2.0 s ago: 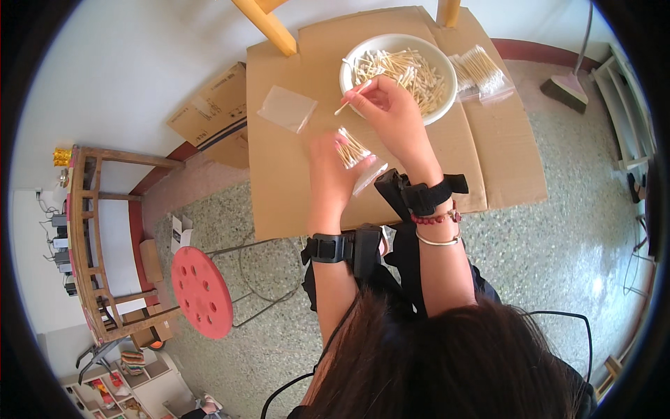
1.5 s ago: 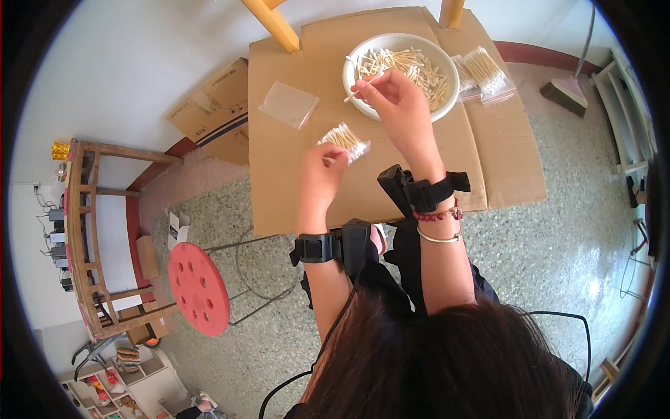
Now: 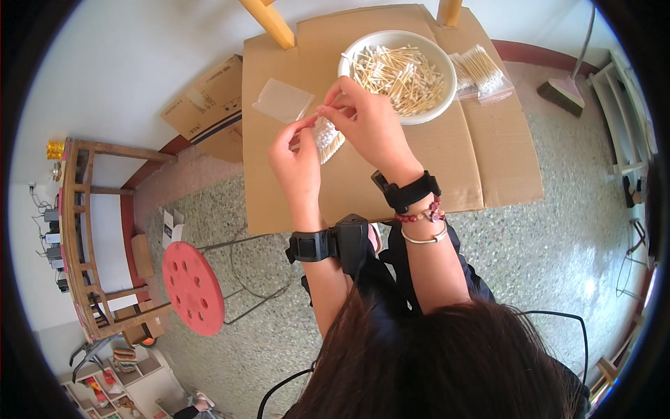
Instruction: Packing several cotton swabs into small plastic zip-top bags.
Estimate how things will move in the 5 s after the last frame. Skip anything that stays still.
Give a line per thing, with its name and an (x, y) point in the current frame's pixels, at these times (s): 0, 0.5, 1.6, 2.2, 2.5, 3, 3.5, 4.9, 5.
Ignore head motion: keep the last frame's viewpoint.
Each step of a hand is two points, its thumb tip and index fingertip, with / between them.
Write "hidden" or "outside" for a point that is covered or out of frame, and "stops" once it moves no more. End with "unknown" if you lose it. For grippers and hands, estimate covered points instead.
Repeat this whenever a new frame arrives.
zip-top bag filled with cotton swabs: (329, 138) (329, 142) (325, 139) (324, 107) (314, 113) (322, 110) (310, 120) (283, 128) (282, 128)
left hand: (305, 128)/(314, 119) (306, 128)/(315, 119) (306, 124)/(311, 114) (260, 121)/(262, 106) (299, 112)/(298, 97) (313, 120)/(308, 100) (294, 112)/(306, 100) (264, 117)/(277, 111) (265, 117)/(278, 110)
right hand: (327, 111)/(334, 103) (327, 123)/(330, 119) (330, 121)/(326, 99) (327, 113)/(325, 75) (335, 105)/(320, 79) (336, 82)/(308, 88) (318, 99)/(301, 99) (302, 95)/(284, 119) (302, 95)/(285, 121)

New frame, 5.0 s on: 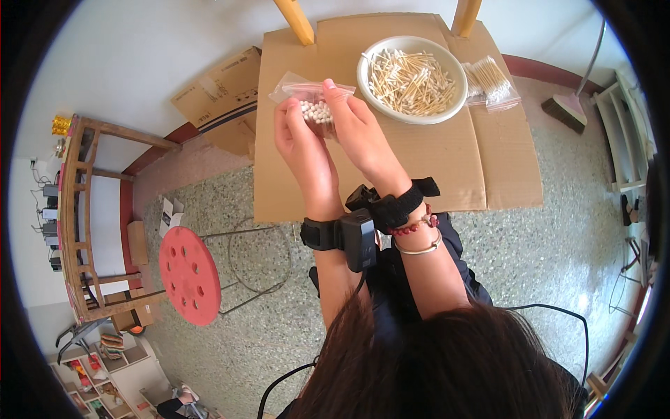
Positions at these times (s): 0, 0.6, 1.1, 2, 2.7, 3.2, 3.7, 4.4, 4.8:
zip-top bag filled with cotton swabs: (316, 107) (326, 115) (335, 155) (343, 142) stops
wooden cotton swab: hidden hidden hidden hidden hidden hidden (420, 80) (382, 90) (377, 87)
left hand: (290, 101)/(303, 97) (322, 115)/(326, 111) (175, 186)/(160, 149) (419, 85)/(413, 78) (419, 85)/(415, 76) (406, 96)/(404, 87) (256, 103)/(256, 91) (338, 102)/(349, 97) (374, 88)/(371, 87)
right hand: (329, 84)/(307, 108) (346, 109)/(346, 102) (359, 122)/(357, 112) (409, 80)/(410, 76) (416, 87)/(414, 76) (404, 89)/(403, 77) (414, 85)/(413, 72) (395, 73)/(388, 63) (377, 75)/(371, 65)

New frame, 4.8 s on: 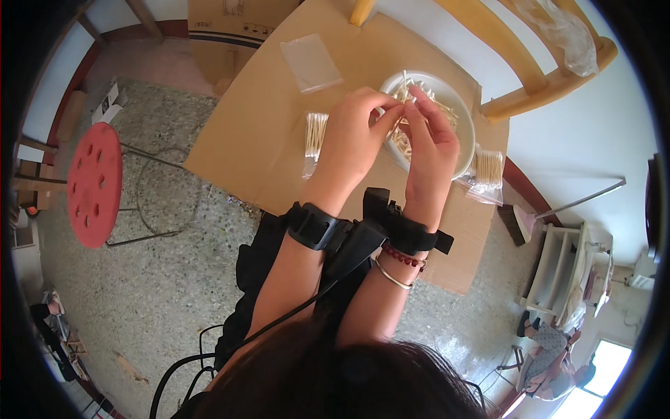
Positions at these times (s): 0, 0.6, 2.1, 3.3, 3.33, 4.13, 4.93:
zip-top bag filled with cotton swabs: (315, 141) (315, 141) (341, 116) (335, 114) (334, 114) (336, 100) (326, 129)
wooden cotton swab: (402, 113) (405, 95) (365, 100) hidden hidden hidden hidden
left hand: (400, 112)/(396, 108) (402, 97)/(402, 92) (332, 105)/(333, 102) (332, 98)/(335, 96) (331, 97)/(334, 95) (326, 91)/(329, 89) (331, 133)/(331, 127)
right hand: (413, 103)/(413, 89) (413, 106)/(403, 100) (386, 91)/(395, 90) (350, 107)/(358, 103) (347, 106)/(354, 102) (386, 96)/(383, 95) (420, 133)/(450, 116)

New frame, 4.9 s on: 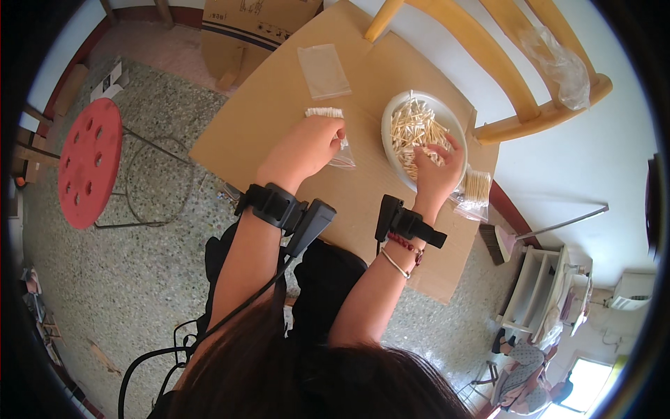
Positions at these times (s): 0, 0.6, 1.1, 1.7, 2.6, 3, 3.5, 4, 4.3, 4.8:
zip-top bag filled with cotton swabs: (333, 136) (341, 153) (341, 153) (341, 153) (341, 153) (341, 153) (341, 153) (341, 153) (341, 153) (332, 136)
wooden cotton swab: hidden hidden hidden hidden (429, 114) (390, 108) (395, 104) (399, 98) (386, 99) (404, 111)
left hand: (336, 141)/(336, 135) (386, 114)/(386, 109) (382, 107)/(386, 104) (363, 101)/(366, 98) (352, 98)/(356, 95) (375, 113)/(377, 100) (389, 110)/(387, 102) (392, 98)/(388, 93) (380, 96)/(375, 91) (325, 161)/(325, 147)
right hand: (417, 149)/(446, 136) (432, 133)/(444, 110) (435, 141)/(446, 129) (404, 140)/(407, 122) (437, 118)/(437, 111) (401, 109)/(396, 104) (391, 108)/(388, 94) (414, 111)/(401, 106) (407, 109)/(397, 108) (426, 114)/(420, 114)

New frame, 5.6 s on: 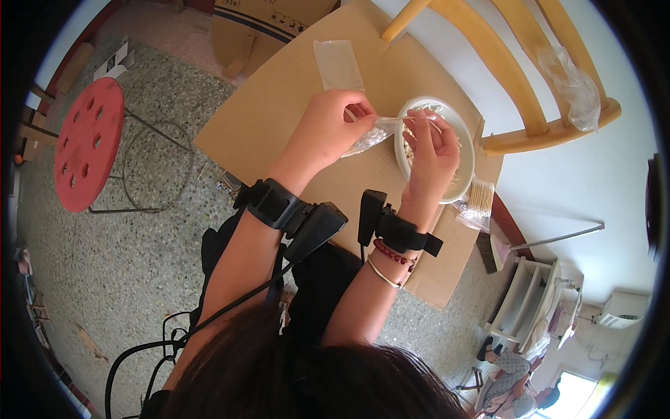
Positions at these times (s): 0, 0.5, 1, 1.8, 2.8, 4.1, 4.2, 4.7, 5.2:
zip-top bag filled with cotton swabs: (370, 136) (368, 136) (361, 135) (354, 137) (363, 107) (380, 160) stops
wooden cotton swab: (412, 117) (402, 117) (375, 122) hidden hidden hidden hidden hidden hidden
wooden cotton swab: hidden hidden hidden hidden hidden (442, 110) (463, 122) (465, 125) (431, 115)
left hand: (374, 121)/(369, 120) (371, 118)/(364, 114) (364, 107)/(361, 104) (361, 105)/(361, 99) (355, 96)/(357, 87) (394, 118)/(392, 115) (400, 117)/(400, 114) (417, 103)/(420, 97) (414, 103)/(412, 96)
right hand: (423, 114)/(424, 113) (415, 113)/(417, 107) (389, 113)/(408, 104) (373, 116)/(376, 110) (424, 118)/(422, 111) (440, 127)/(461, 103) (458, 138)/(479, 111) (468, 135)/(480, 118) (440, 119)/(450, 98)

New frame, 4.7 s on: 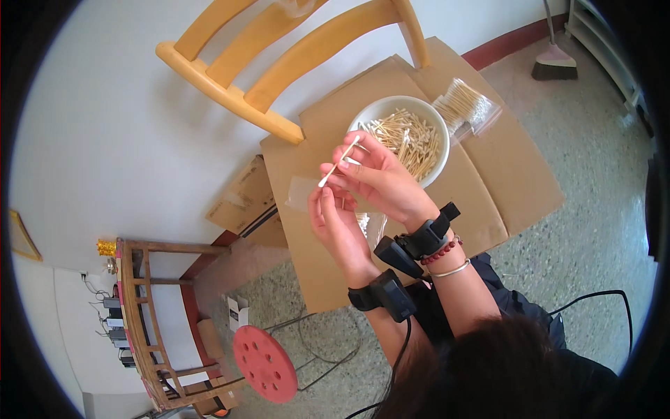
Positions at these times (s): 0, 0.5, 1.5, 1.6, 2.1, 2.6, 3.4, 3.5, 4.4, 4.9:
zip-top bag filled with cotton swabs: (367, 225) (367, 225) (367, 225) (367, 225) (367, 225) (353, 227) (350, 222) (350, 225) stops
wooden cotton swab: (339, 161) (335, 178) (310, 199) (302, 208) (309, 203) (343, 170) (334, 178) (331, 189) hidden hidden
left hand: (322, 190)/(324, 176) (322, 191)/(321, 184) (320, 204)/(315, 202) (310, 206)/(306, 200) (312, 210)/(306, 200) (384, 230)/(373, 222) (326, 213)/(319, 203) stops
right hand: (347, 163)/(339, 137) (332, 183)/(324, 156) (314, 205)/(311, 195) (314, 206)/(310, 196) (321, 183)/(315, 186) (350, 142)/(344, 151) (334, 168)/(333, 156) (332, 173)/(331, 164) (334, 206)/(331, 197) (340, 212)/(343, 206)

